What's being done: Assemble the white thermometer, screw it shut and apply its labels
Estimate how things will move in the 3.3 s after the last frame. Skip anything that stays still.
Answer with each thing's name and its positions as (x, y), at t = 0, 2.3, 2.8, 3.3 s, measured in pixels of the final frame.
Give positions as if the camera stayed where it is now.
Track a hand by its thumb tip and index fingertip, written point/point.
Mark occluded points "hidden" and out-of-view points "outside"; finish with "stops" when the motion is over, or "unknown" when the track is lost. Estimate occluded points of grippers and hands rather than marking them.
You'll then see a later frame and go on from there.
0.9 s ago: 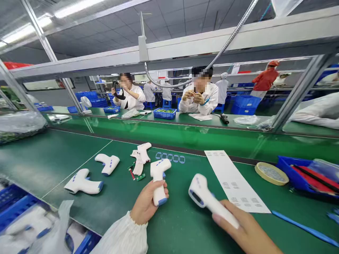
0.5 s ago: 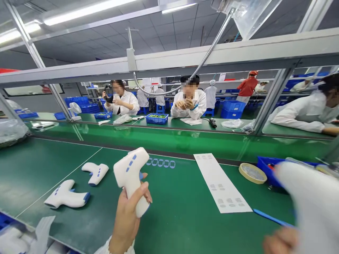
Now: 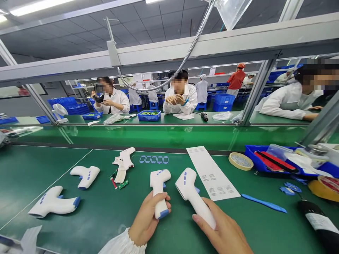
right hand: (197, 212)/(195, 200) (214, 221)/(210, 201) outside/(337, 248) unknown

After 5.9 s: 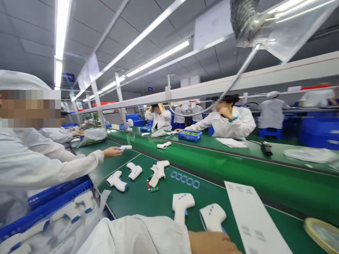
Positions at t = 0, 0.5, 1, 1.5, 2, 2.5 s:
white thermometer with blue buttons: (213, 220) (215, 194) (232, 184) (213, 230) (213, 234) (213, 234)
small blue battery cover: hidden (259, 227) (288, 207) outside outside outside
left hand: outside (258, 238)/(252, 221) (278, 218)/(275, 209) outside outside outside

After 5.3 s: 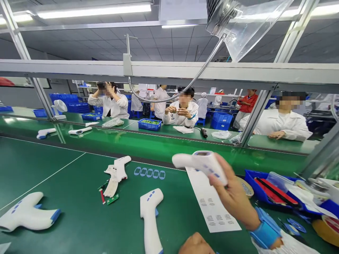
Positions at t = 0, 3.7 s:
white thermometer with blue buttons: (200, 164) (198, 193)
left hand: (205, 232)/(206, 232) (189, 220)/(182, 193)
right hand: (204, 174)/(201, 159) (202, 209)/(196, 186)

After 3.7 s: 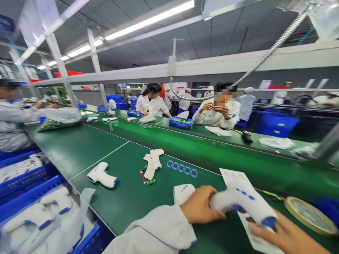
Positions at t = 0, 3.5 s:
white thermometer with blue buttons: (241, 201) (255, 240)
left hand: (227, 225)/(218, 195) outside/(258, 242)
right hand: (249, 219)/(239, 193) outside/(301, 241)

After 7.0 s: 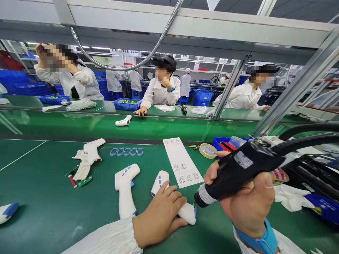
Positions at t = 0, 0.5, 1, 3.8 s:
white thermometer with blue buttons: (173, 198) (172, 197) (172, 199) (123, 174)
black electric screwdriver: (236, 171) (219, 175) (216, 177) hidden
small blue battery cover: (195, 212) (194, 211) (194, 214) (114, 154)
left hand: (189, 224)/(189, 201) (189, 224)/(189, 202) (190, 226)/(189, 202) (134, 148)/(152, 159)
right hand: (268, 169)/(221, 155) (242, 172)/(207, 162) (241, 178)/(202, 167) (180, 133)/(178, 134)

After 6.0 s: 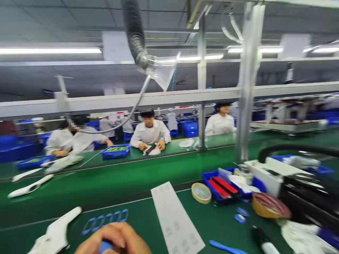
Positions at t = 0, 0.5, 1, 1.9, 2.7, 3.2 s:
white thermometer with blue buttons: hidden (126, 169) (122, 180) stops
black electric screwdriver: (266, 244) (266, 244) (266, 244) (266, 244) (218, 235) (177, 227)
small blue battery cover: hidden (136, 164) (129, 182) hidden hidden hidden

